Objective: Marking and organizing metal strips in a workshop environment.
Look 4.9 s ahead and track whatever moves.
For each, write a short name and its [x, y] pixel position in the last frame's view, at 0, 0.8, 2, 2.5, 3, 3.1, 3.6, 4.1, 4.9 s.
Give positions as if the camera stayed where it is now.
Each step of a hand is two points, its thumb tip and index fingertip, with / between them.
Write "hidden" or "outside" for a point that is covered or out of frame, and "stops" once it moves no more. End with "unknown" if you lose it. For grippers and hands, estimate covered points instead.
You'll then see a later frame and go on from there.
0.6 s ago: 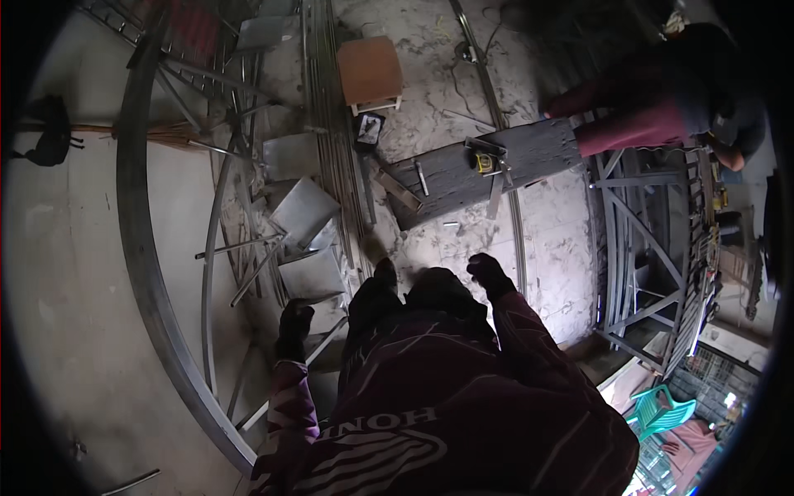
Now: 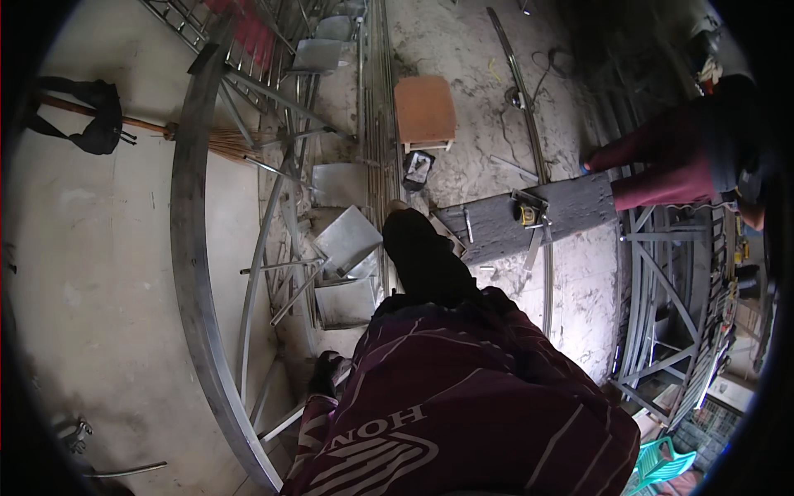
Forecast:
left hand: [345, 358]/[338, 352] [219, 136]/[192, 125] outside outside outside outside outside outside outside
right hand: [470, 298]/[476, 299] [471, 160]/[472, 163] [458, 47]/[456, 49] [451, 38]/[452, 42] outside outside outside outside outside

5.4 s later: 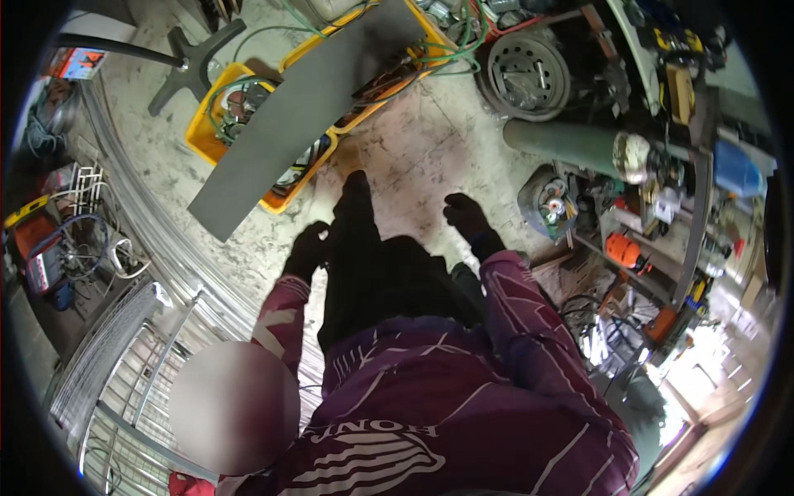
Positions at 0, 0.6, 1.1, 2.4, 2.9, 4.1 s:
long dark gray flexible strip: [295, 105] [324, 96] [433, 154] [472, 86] [502, 69] [387, 23]
left hand: [331, 237]/[326, 230] [307, 102]/[294, 98] [426, 184]/[423, 178] [486, 108]/[467, 87] [492, 104]/[468, 74] [390, 92]/[376, 84]
right hand: [442, 211]/[443, 202] [414, 172]/[415, 169] [457, 86]/[453, 80] [511, 129]/[508, 121] [524, 110]/[519, 103] [462, 99]/[456, 101]

